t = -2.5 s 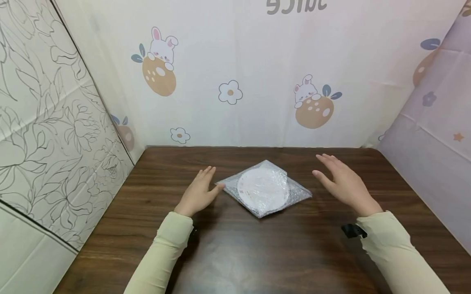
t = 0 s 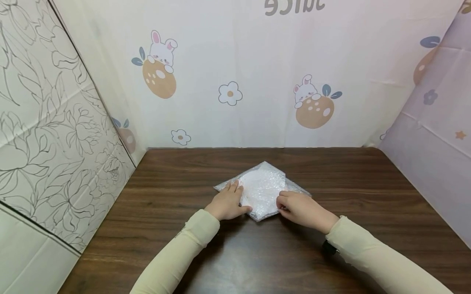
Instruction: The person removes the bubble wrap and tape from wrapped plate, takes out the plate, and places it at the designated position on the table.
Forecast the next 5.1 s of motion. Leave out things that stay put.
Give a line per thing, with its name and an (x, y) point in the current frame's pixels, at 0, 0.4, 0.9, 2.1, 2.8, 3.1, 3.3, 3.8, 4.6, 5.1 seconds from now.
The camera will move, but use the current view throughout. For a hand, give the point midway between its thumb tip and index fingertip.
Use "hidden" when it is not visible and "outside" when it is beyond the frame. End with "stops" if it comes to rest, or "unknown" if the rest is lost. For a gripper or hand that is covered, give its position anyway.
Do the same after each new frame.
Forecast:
right hand: (287, 211) (287, 211) (287, 207) (289, 204) (289, 201) (288, 198) (287, 195) (283, 190) (278, 184) (289, 184)

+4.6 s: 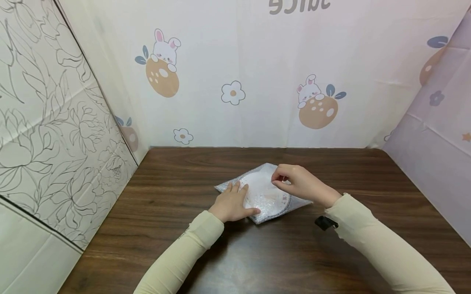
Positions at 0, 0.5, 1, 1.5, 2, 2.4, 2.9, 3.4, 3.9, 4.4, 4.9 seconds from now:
clear bubble wrap sheet: (263, 193) (264, 192) (264, 192) (263, 193) (263, 193) (263, 191) (262, 190) (259, 187) stops
right hand: (281, 184) (291, 185) (300, 177) (290, 189) (286, 194) stops

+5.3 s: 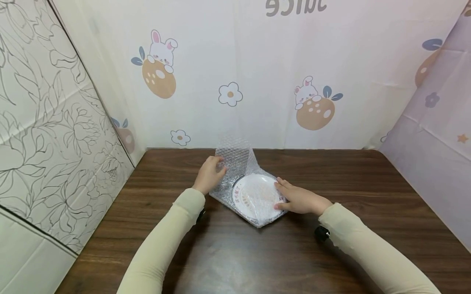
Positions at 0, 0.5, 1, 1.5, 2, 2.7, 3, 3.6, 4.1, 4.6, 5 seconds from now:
left hand: (233, 164) (237, 168) (237, 171) (235, 172) (241, 165) (253, 188) (253, 190) (251, 195) stops

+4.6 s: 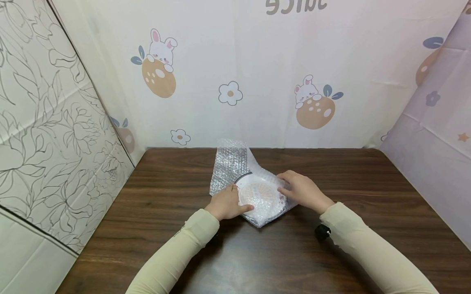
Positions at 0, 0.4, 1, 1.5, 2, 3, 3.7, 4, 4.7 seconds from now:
right hand: (285, 185) (291, 180) (295, 173) (300, 168) (304, 167) (305, 173) (306, 157) (300, 159) (287, 182)

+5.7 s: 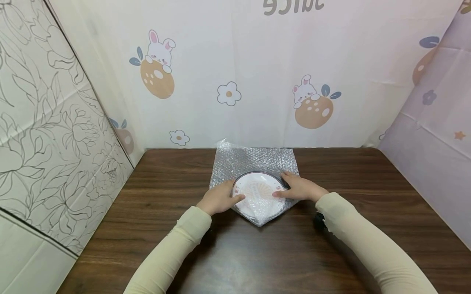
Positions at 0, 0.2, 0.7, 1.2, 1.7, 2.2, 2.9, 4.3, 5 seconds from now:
right hand: (285, 184) (285, 184) (285, 183) (281, 177) (278, 176) (287, 177) (306, 185) (320, 203) (322, 207)

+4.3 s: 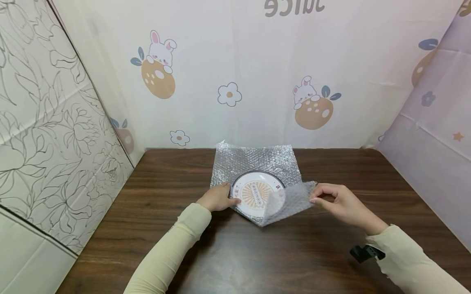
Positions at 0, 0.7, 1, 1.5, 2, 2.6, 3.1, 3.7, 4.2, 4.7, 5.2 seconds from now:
clear bubble wrap sheet: (260, 184) (260, 185) (261, 185) (262, 186) (263, 189) stops
right hand: (320, 203) (322, 207) (327, 207) (320, 213) (311, 223) (310, 227) (309, 229) (311, 224) (304, 198) (299, 185) (295, 189)

